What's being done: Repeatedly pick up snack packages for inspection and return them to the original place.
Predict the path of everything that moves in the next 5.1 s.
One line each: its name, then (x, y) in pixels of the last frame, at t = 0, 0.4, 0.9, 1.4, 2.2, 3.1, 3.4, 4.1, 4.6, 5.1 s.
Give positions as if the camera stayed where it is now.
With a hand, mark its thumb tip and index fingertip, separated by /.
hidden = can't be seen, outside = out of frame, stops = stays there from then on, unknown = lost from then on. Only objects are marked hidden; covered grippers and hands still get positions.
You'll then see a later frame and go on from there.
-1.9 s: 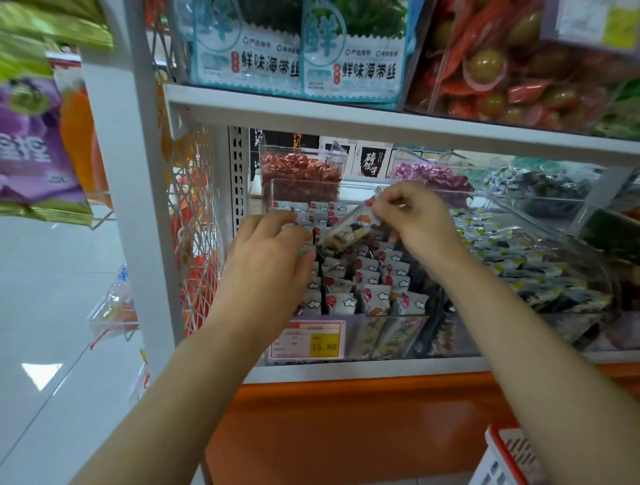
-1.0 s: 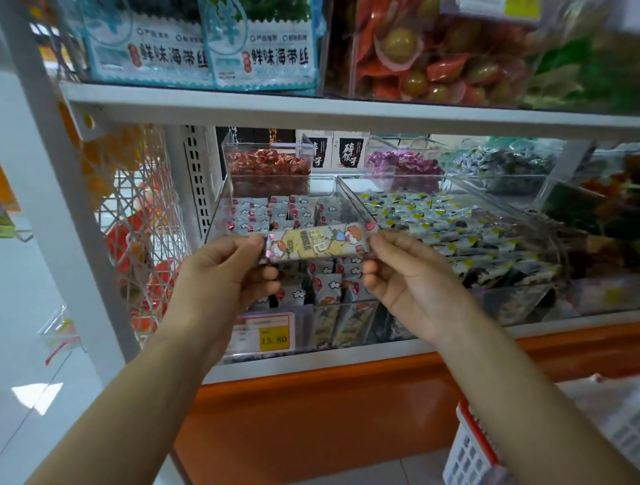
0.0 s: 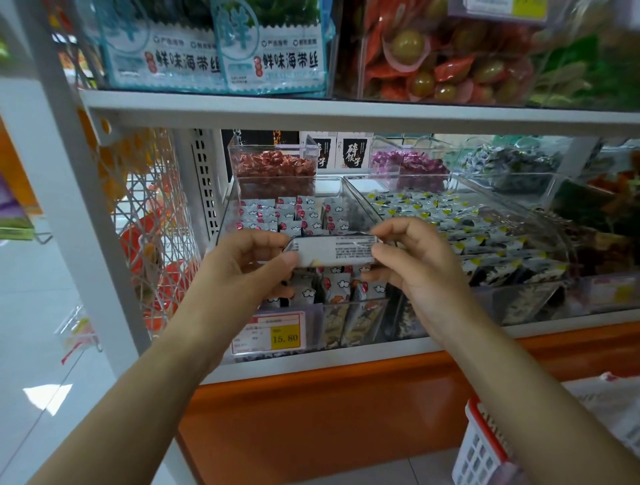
small cartoon snack packet: (333, 251) (339, 265) (332, 281) (333, 260) (352, 221) hidden hidden hidden hidden hidden
small cartoon snack packet: hidden hidden hidden hidden hidden hidden hidden (315, 206) (336, 242) (335, 240)
left hand: (296, 255)/(293, 242) (303, 268)/(307, 233) (301, 253)/(293, 277) (310, 270)/(308, 249) (308, 254)/(303, 251) (273, 257)/(267, 230) (273, 258)/(268, 233) (259, 231)/(259, 202) (285, 233)/(299, 247) (276, 232)/(285, 248)
right hand: (370, 247)/(367, 235) (365, 243)/(361, 253) (350, 252)/(349, 263) (360, 240)/(355, 240) (359, 210)/(373, 194) (310, 232)/(280, 237) (304, 219)/(282, 223) (337, 177)/(338, 186) (383, 241)/(374, 243) (388, 239)/(377, 243)

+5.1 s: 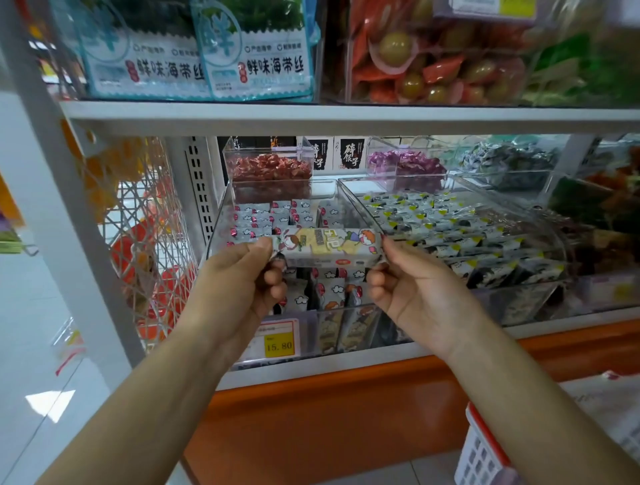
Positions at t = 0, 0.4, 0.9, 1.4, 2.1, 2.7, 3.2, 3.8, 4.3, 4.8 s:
small cartoon snack packet: (327, 246) (332, 252) (338, 267) (334, 286) (325, 290) (334, 275) (340, 227) hidden hidden hidden
left hand: (268, 239)/(276, 255) (285, 247)/(289, 255) (296, 260)/(306, 240) (315, 275)/(296, 283) (301, 262)/(284, 293) (305, 260)/(315, 256) (268, 213)/(278, 225) (293, 256)/(290, 232) (275, 252)/(264, 229) (270, 254)/(264, 232)
right hand: (381, 244)/(370, 248) (377, 242)/(371, 234) (364, 247)/(358, 250) (356, 255)/(356, 274) (349, 259)/(347, 278) (360, 255)/(354, 273) (366, 223)/(366, 220) (277, 226)/(286, 216) (298, 219)/(280, 223) (279, 227)/(282, 228)

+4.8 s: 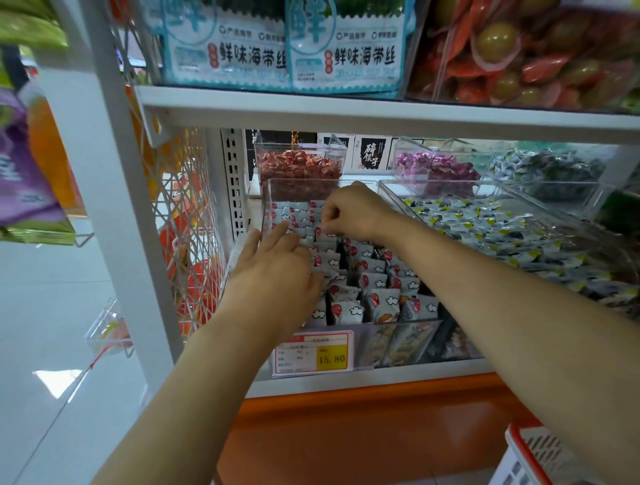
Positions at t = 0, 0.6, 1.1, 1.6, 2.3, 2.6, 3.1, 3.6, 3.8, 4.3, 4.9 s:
small cartoon snack packet: hidden (349, 205) (396, 257) (393, 252) (399, 257) (396, 261) (407, 278) (390, 296) (402, 291) (378, 261) (404, 221)
left hand: (322, 259)/(312, 234) (305, 237)/(303, 215) (346, 247)/(359, 252) (331, 239)/(344, 260) (341, 241)/(341, 263) (365, 250)/(348, 256) (381, 275)/(391, 227) (365, 264)/(368, 280) (385, 273)/(383, 276) (345, 245)/(360, 249) (345, 242)/(335, 241)
right hand: (322, 229)/(325, 230) (374, 179)/(374, 186) (447, 239)/(441, 246) (448, 252)/(451, 254) (446, 251)/(453, 253) (434, 255)/(438, 255) (430, 255)/(431, 270) (415, 268)/(411, 279) (417, 264)/(412, 274) (413, 266)/(398, 241) (415, 212)/(439, 198)

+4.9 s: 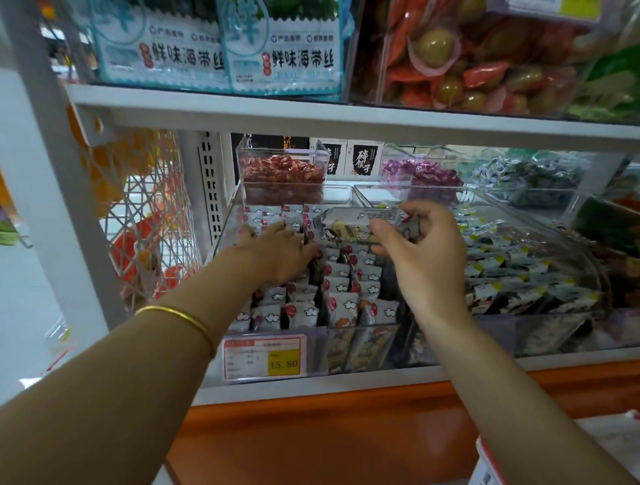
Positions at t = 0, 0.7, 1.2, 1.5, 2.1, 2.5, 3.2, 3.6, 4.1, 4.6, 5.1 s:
small cartoon snack packet: hidden hidden hidden hidden (356, 243) (350, 251) (354, 259) (364, 278) (359, 288) (350, 294) (354, 243)
left hand: (312, 246)/(305, 245) (303, 260)/(293, 245) (289, 259)/(270, 230) (292, 260)/(271, 236) (293, 243)/(291, 221) (298, 240)/(306, 249) (309, 245)/(323, 245) (323, 273)/(341, 252) (327, 258)/(340, 269) (327, 257)/(314, 295) (329, 237)/(332, 228)
right hand: (372, 216)/(396, 202) (280, 224)/(286, 221) (302, 205)/(291, 204) (289, 220)/(289, 220) (402, 222)/(399, 232) (405, 252)/(400, 258) (393, 259)/(396, 249) (397, 257)/(391, 265) (383, 259)/(390, 279) (382, 259)/(385, 287) (375, 240)/(379, 220)

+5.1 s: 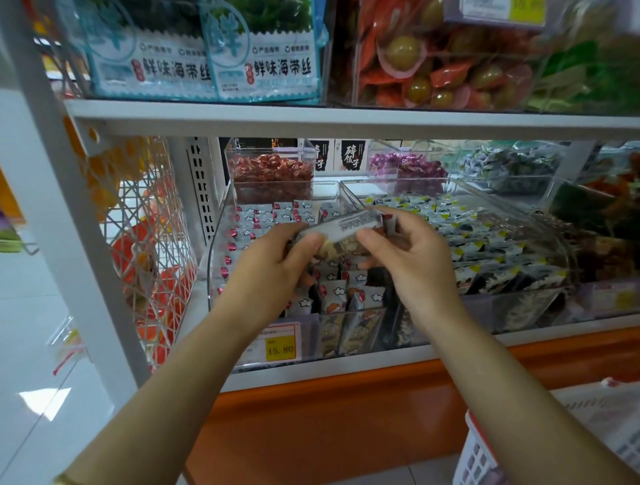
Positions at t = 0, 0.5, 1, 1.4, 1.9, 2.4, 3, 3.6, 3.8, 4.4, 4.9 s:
small cartoon snack packet: (340, 234) (365, 219) (304, 183) hidden hidden hidden hidden hidden hidden hidden hidden
small cartoon snack packet: hidden hidden hidden hidden hidden hidden (318, 205) (337, 243) (332, 241) (337, 249) (350, 260)
left hand: (316, 230)/(319, 222) (300, 230)/(288, 246) (298, 242)/(288, 255) (291, 251)/(283, 232) (293, 250)/(286, 230) (292, 249)/(283, 231) (266, 231)/(260, 196) (289, 238)/(300, 241) (282, 233)/(294, 253) (287, 239)/(302, 239) (311, 253)/(321, 233)
right hand: (359, 231)/(362, 212) (364, 210)/(391, 200) (300, 178)/(315, 169) (277, 224)/(284, 221) (285, 196)/(281, 200) (286, 191)/(290, 199) (347, 176)/(348, 183) (382, 230)/(377, 237) (380, 233)/(374, 238) (372, 245)/(367, 224) (372, 236)/(369, 249)

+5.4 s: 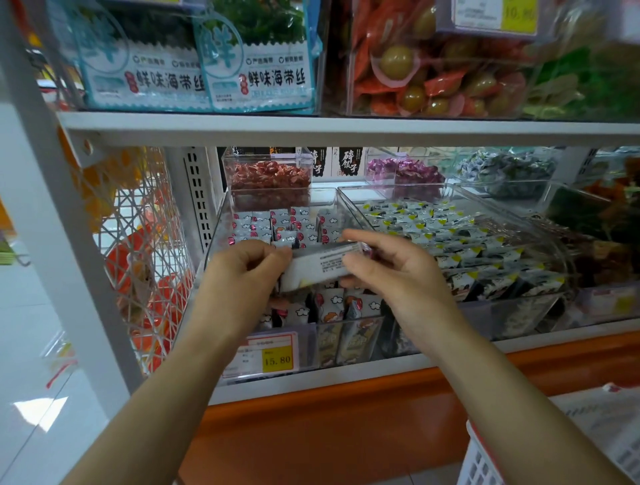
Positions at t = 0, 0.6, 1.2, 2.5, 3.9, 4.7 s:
small cartoon snack packet: (320, 266) (355, 211) (290, 199) hidden hidden hidden
small cartoon snack packet: hidden hidden hidden (300, 203) (323, 259) (338, 276)
left hand: (287, 247)/(293, 273) (304, 229)/(286, 218) (298, 239)/(282, 247) (272, 227)/(263, 218) (269, 252)/(279, 256) (307, 276)/(311, 238)
right hand: (342, 261)/(340, 235) (359, 205)/(372, 194) (291, 193)/(300, 181) (336, 180)/(334, 184) (374, 256)/(369, 268) (366, 261)/(364, 272)

